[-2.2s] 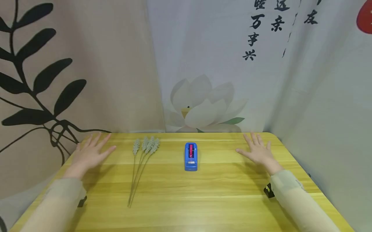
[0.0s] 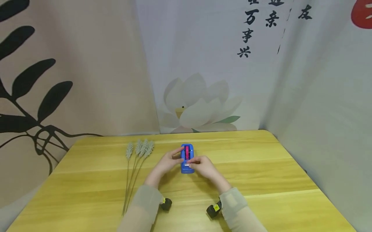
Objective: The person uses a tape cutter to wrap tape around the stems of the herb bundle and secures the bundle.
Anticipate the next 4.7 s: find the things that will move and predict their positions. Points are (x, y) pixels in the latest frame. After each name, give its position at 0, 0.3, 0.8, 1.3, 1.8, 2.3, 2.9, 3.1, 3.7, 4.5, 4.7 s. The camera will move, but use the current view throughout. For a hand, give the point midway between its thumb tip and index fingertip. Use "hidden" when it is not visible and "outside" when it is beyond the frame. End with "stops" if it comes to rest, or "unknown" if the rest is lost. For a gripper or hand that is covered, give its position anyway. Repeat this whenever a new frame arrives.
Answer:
right hand: (185, 163) (185, 164) (186, 164) (186, 163) (185, 163) (185, 161) (185, 162) (185, 162) (185, 166) (185, 171) (186, 172)

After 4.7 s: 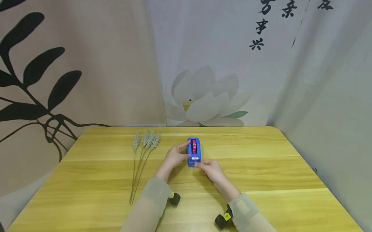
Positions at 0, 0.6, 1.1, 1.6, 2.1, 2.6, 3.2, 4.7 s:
strip of clear tape: (195, 161) (196, 164) (196, 166) (196, 168) (196, 171) stops
left hand: (187, 147) (187, 147) (187, 147) (187, 147) (187, 148) (187, 147) (187, 147) (133, 154)
right hand: (192, 166) (192, 170) (194, 175) (193, 178) (193, 182) (194, 185) stops

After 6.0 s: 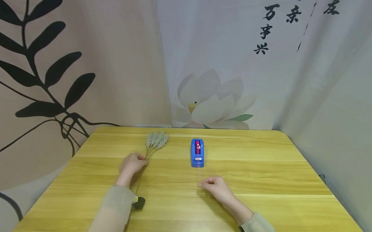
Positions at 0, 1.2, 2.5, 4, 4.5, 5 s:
bundle of pale green herb sprigs: (150, 153) (154, 144) (149, 167) (196, 169) (213, 170) (213, 165)
strip of clear tape: (199, 174) (199, 174) (200, 170) (201, 164) (201, 165) (200, 168)
left hand: (143, 161) (145, 151) (128, 171) (177, 171) (190, 171) (192, 170)
right hand: (196, 186) (195, 186) (198, 178) (200, 167) (198, 170) (196, 175)

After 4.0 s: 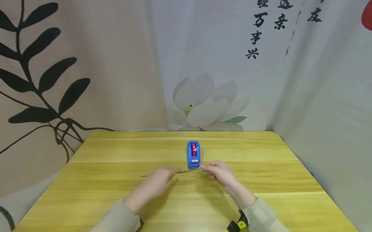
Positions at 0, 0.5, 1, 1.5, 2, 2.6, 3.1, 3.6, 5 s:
bundle of pale green herb sprigs: (193, 170) (210, 170) (210, 166) (212, 174) (213, 173) (212, 174) stops
strip of clear tape: (198, 165) (198, 166) (197, 168) (196, 171) stops
left hand: (174, 172) (187, 172) (188, 171) (190, 176) (190, 175) (188, 177) stops
right hand: (196, 168) (195, 171) (193, 176) (193, 179) (192, 182) (192, 184) (190, 183) (191, 182) (192, 179)

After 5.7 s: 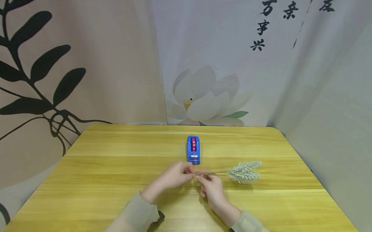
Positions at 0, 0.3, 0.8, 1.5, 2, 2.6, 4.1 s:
right hand: (192, 174) (193, 173) (192, 175) (192, 175) (192, 177) (199, 184) (202, 180)

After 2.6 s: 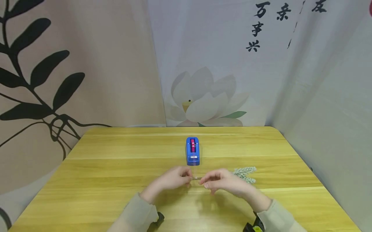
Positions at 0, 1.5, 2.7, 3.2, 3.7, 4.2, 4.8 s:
right hand: (198, 184) (201, 180) (198, 179) (197, 178) stops

